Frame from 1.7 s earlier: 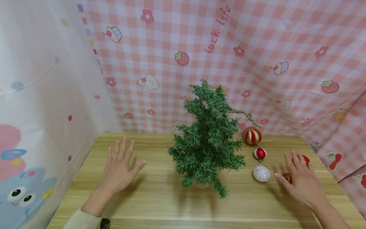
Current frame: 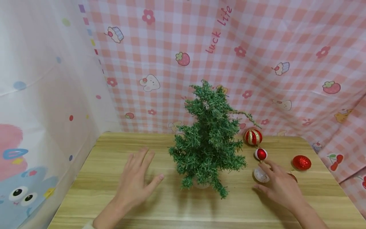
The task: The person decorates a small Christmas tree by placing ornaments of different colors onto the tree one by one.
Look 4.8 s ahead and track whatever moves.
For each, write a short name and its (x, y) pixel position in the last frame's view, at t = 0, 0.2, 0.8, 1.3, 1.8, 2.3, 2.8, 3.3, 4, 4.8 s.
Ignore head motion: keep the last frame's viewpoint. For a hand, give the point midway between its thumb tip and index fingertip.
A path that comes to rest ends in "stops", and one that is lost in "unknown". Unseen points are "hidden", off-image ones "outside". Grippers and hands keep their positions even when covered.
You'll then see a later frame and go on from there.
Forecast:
white speckled ball ornament: (261, 175) (261, 175) (264, 174) (269, 176) (270, 177) (272, 180) (269, 183) (262, 183) (248, 184) (235, 185)
left hand: (159, 161) (164, 162) (173, 159) (176, 155) (178, 156) (178, 158) (177, 159) (178, 159) (185, 160) (217, 170)
right hand: (252, 172) (251, 173) (257, 170) (262, 172) (265, 175) (268, 178) (263, 180) (258, 181) (243, 181) (233, 182)

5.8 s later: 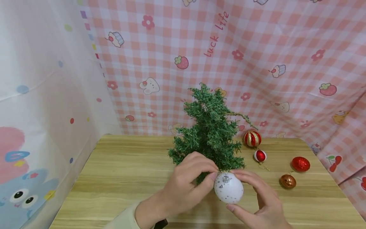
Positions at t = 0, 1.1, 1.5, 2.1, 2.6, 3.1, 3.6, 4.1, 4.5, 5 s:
white speckled ball ornament: (229, 188) (218, 190) (216, 190) (217, 190) (217, 190) (216, 191) (219, 189) (219, 190) (218, 189) (217, 179)
left hand: (215, 172) (219, 169) (219, 170) (217, 169) (218, 170) (219, 170) (216, 169) (219, 174) (216, 171) (213, 157)
right hand: (228, 186) (222, 178) (218, 177) (221, 176) (219, 177) (218, 177) (221, 173) (221, 169) (224, 166) (222, 157)

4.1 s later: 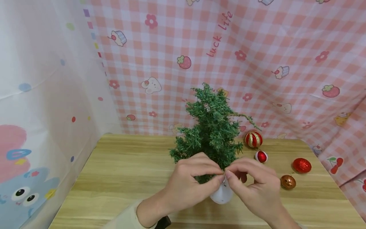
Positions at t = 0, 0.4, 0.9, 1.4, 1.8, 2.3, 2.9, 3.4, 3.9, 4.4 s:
white speckled ball ornament: (221, 191) (220, 190) (221, 181) (221, 175) (220, 171) (218, 165) (222, 161) stops
left hand: (221, 175) (218, 171) (215, 158) (210, 147) (208, 142) (208, 137) (209, 141) (210, 141) (205, 139) (195, 145)
right hand: (224, 169) (226, 167) (225, 158) (222, 147) (220, 143) (219, 140) (221, 142) (220, 143) (231, 143) (250, 142)

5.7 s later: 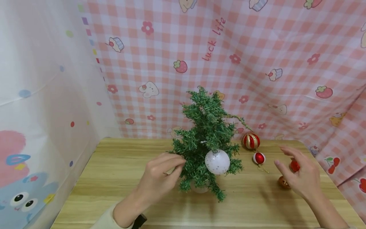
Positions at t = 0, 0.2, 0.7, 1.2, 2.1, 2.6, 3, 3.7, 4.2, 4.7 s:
shiny copper ball ornament: (284, 183) (284, 183) (284, 183) (285, 182) (286, 184) (288, 179) (285, 180) (281, 179) (279, 179) (275, 178)
left hand: (184, 161) (181, 161) (175, 159) (171, 155) (167, 152) (167, 152) (167, 151) (166, 149) (166, 146) (166, 141)
right hand: (273, 153) (273, 155) (275, 166) (274, 178) (277, 179) (278, 176) (277, 178) (276, 178) (272, 178) (270, 178)

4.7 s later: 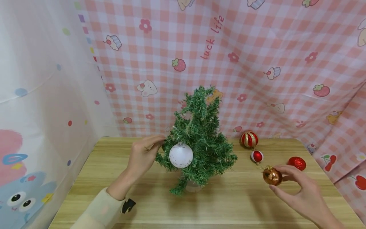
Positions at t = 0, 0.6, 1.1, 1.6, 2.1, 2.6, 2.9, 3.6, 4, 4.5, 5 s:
shiny copper ball ornament: (272, 176) (270, 176) (264, 176) (257, 175) (251, 173) (247, 174) (243, 175) (233, 179) (229, 182) stops
left hand: (165, 140) (166, 134) (168, 130) (169, 126) (171, 122) (158, 119) (161, 131) (206, 170) (214, 174) (213, 172) (209, 165)
right hand: (268, 176) (265, 175) (260, 175) (255, 174) (250, 174) (245, 174) (240, 175) (233, 178) (228, 180) (226, 180) (224, 179)

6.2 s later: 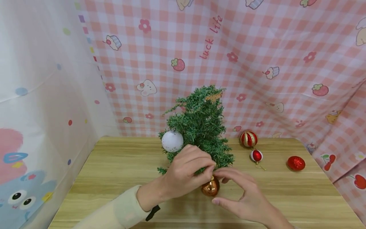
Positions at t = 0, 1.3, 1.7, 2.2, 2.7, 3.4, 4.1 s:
shiny copper ball ornament: (210, 186) (214, 183) (218, 176) (219, 177) (218, 177) (219, 170) (219, 170)
left hand: (211, 163) (206, 162) (214, 159) (216, 162) (211, 160) (207, 151) (207, 150)
right hand: (212, 184) (217, 163) (218, 158) (217, 158) (219, 158) (220, 150) (219, 148)

